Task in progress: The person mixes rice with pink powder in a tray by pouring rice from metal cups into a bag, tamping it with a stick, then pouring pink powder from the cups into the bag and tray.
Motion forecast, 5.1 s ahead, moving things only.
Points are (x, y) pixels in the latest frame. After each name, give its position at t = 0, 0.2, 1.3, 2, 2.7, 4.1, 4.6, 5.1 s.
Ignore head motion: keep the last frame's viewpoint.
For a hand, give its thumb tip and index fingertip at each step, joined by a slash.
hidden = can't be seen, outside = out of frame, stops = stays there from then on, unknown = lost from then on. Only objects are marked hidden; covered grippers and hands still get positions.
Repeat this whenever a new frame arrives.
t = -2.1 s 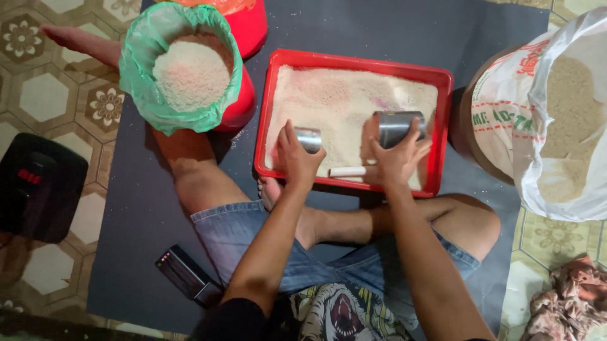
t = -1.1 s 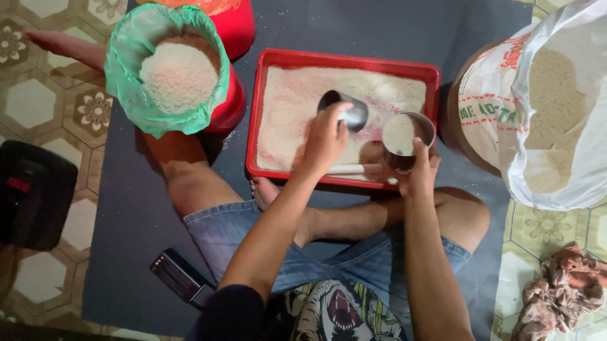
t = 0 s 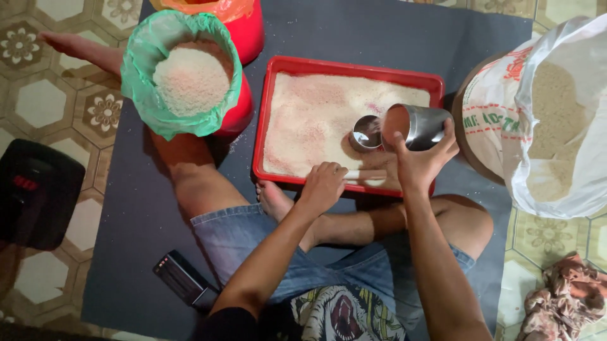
large dark metal cup: (417, 128) (416, 126) (418, 117) (417, 113) (413, 110) (407, 144) (419, 150) (417, 147)
short white pipe stick: (359, 174) (356, 174) (314, 168) (308, 166) (310, 166) (318, 162) (333, 156) (360, 106)
left hand: (345, 182)/(347, 172) (346, 182)/(345, 171) (304, 167)/(305, 160) (307, 169)/(301, 153) (308, 168)/(303, 154) (309, 166)/(306, 152) (310, 162)/(312, 145) (334, 132)/(328, 112)
right hand: (395, 134)/(446, 118) (392, 134)/(444, 114) (394, 138)/(441, 105) (393, 136)/(437, 100) (389, 133)/(432, 96) (386, 169)/(418, 133) (403, 161)/(446, 140) (406, 157)/(448, 138)

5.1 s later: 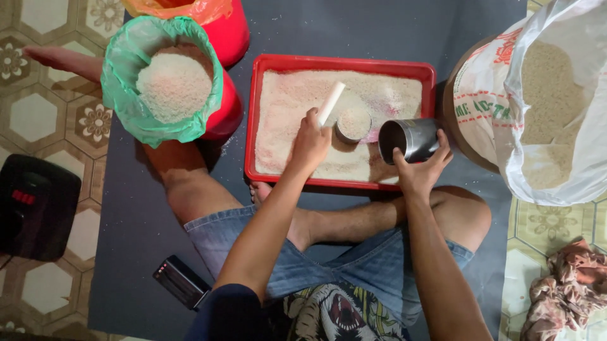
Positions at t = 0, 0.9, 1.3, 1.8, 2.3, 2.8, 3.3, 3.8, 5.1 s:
small shiny metal cup: (352, 126) (352, 126) (352, 126) (352, 126) (352, 126) (356, 123) (302, 99) (178, 72) (138, 46)
short white pipe stick: (328, 106) (360, 123) (347, 126) (352, 119) (336, 192) stops
left hand: (324, 130)/(317, 110) (330, 137)/(347, 118) (322, 134)/(336, 116) (334, 126)/(349, 112) (326, 179)/(340, 166) (364, 141)/(345, 104) (324, 111)/(280, 74) (161, 57)/(139, 46) (87, 31)/(121, 23)

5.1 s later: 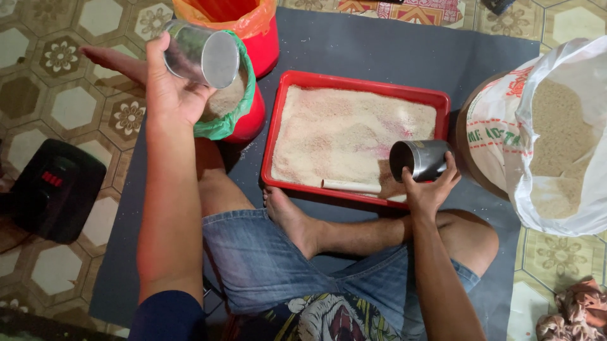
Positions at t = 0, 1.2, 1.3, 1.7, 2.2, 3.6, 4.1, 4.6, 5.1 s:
small shiny metal cup: (201, 56) (305, 146) (308, 152) (309, 159) (309, 156) (307, 153) (318, 150) (340, 139) (358, 114)
large dark metal cup: (419, 161) (418, 161) (419, 162) (417, 163) (422, 160) (415, 132) (356, 140) (376, 158) (441, 147)
left hand: (163, 40)/(184, 39) (304, 131)/(289, 127) (305, 140)/(288, 137) (309, 151)/(289, 148) (323, 173)/(293, 143) (321, 163)/(286, 145) (331, 161)/(300, 135) (360, 149)/(319, 125) (369, 131)/(369, 116)
right hand: (407, 170)/(448, 153) (406, 172)/(447, 154) (405, 171)/(447, 153) (403, 172)/(446, 153) (395, 170)/(443, 153) (397, 138)/(440, 124) (339, 163)/(364, 130) (375, 156)/(395, 156) (450, 144)/(467, 153)

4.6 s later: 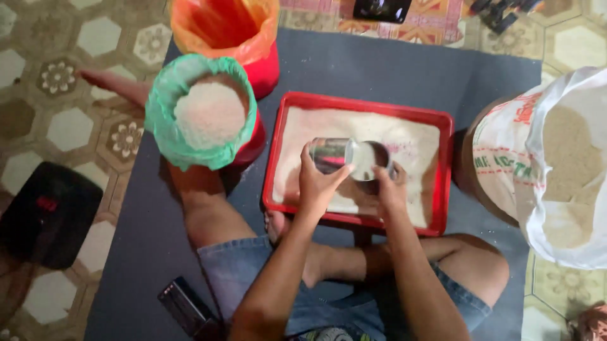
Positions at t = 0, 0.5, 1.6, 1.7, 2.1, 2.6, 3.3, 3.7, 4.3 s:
small shiny metal cup: (332, 155) (351, 124) (357, 146) stops
large dark metal cup: (372, 164) (440, 153) (404, 134) (404, 135) (409, 133) (404, 128) (410, 123) (404, 122) (405, 119)
short white pipe stick: (345, 209) (345, 209) (345, 209) (345, 209) (345, 209) (345, 209) (346, 205) (343, 204) (310, 182)
left hand: (355, 165)/(310, 138) (363, 140)/(362, 125) (264, 185)/(253, 164) (264, 186)/(253, 165) (258, 185)/(252, 165) (259, 184)/(254, 165) (335, 205)/(339, 192) (336, 203)/(335, 196) (300, 190)/(305, 171)
right hand: (371, 163)/(391, 160) (449, 153)/(467, 157) (390, 144)/(437, 115) (387, 148)/(434, 117) (389, 148)/(433, 113) (386, 147)/(425, 110) (389, 144)/(429, 103) (383, 147)/(420, 103) (385, 143)/(420, 103)

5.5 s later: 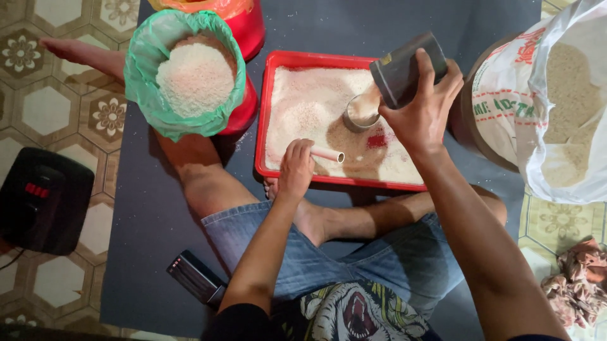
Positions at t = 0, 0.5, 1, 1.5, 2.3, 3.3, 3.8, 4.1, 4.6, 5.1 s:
small shiny metal cup: (360, 114) (360, 114) (360, 114) (360, 114) (360, 114) (360, 114) (355, 111) (316, 96) (186, 55) (173, 45)
large dark metal cup: (409, 71) (410, 85) (427, 138) (419, 140) (421, 138) (415, 138) (419, 136) stops
short white pipe stick: (320, 152) (319, 150) (341, 95) (369, 102) (366, 89) (342, 169) stops
left hand: (309, 158)/(311, 142) (308, 152)/(312, 140) (339, 117)/(333, 95) (353, 118)/(352, 104) (343, 108)/(347, 89) (361, 137)/(342, 100) (366, 126)/(343, 92) (333, 113)/(296, 76) (165, 43)/(134, 23) (133, 32)/(148, 27)
right hand: (388, 99)/(419, 52) (385, 116)/(420, 74) (417, 148)/(460, 129) (410, 150)/(450, 130) (415, 143)/(454, 129) (416, 141)/(446, 127) (429, 137)/(449, 128) (431, 138)/(451, 127) (429, 143)/(445, 127) (428, 139)/(445, 124)

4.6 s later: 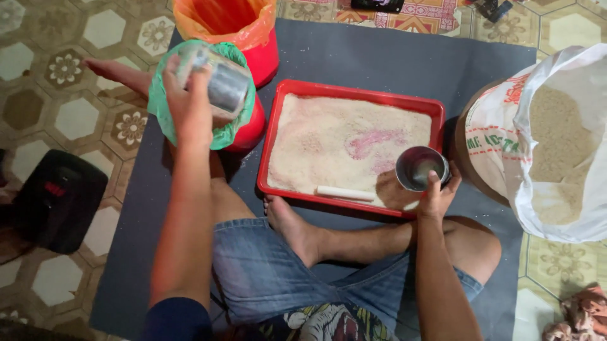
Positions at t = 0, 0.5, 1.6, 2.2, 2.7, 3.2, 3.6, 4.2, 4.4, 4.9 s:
small shiny metal cup: (216, 81) (207, 72) (192, 67) (181, 72) (210, 85) (307, 154) (313, 164) (338, 157) (320, 142) (329, 138)
large dark metal cup: (422, 169) (421, 165) (420, 164) (421, 163) (420, 165) (415, 167) (404, 162) (380, 157) (412, 142) (372, 126)
left hand: (201, 71)/(178, 55) (177, 60)/(189, 58) (156, 56)/(175, 52) (141, 62)/(165, 59) (189, 76)/(197, 69) (307, 144)/(288, 144) (325, 174)/(299, 146) (347, 161)/(325, 149) (334, 153)/(302, 132) (344, 150)/(316, 123)
right hand: (434, 175)/(450, 162) (432, 171)/(450, 159) (431, 168)/(449, 157) (431, 170)/(450, 157) (429, 171)/(450, 158) (402, 170)/(440, 156) (380, 175)/(416, 152) (373, 162)/(405, 154) (397, 146)/(439, 138) (355, 152)/(385, 117)

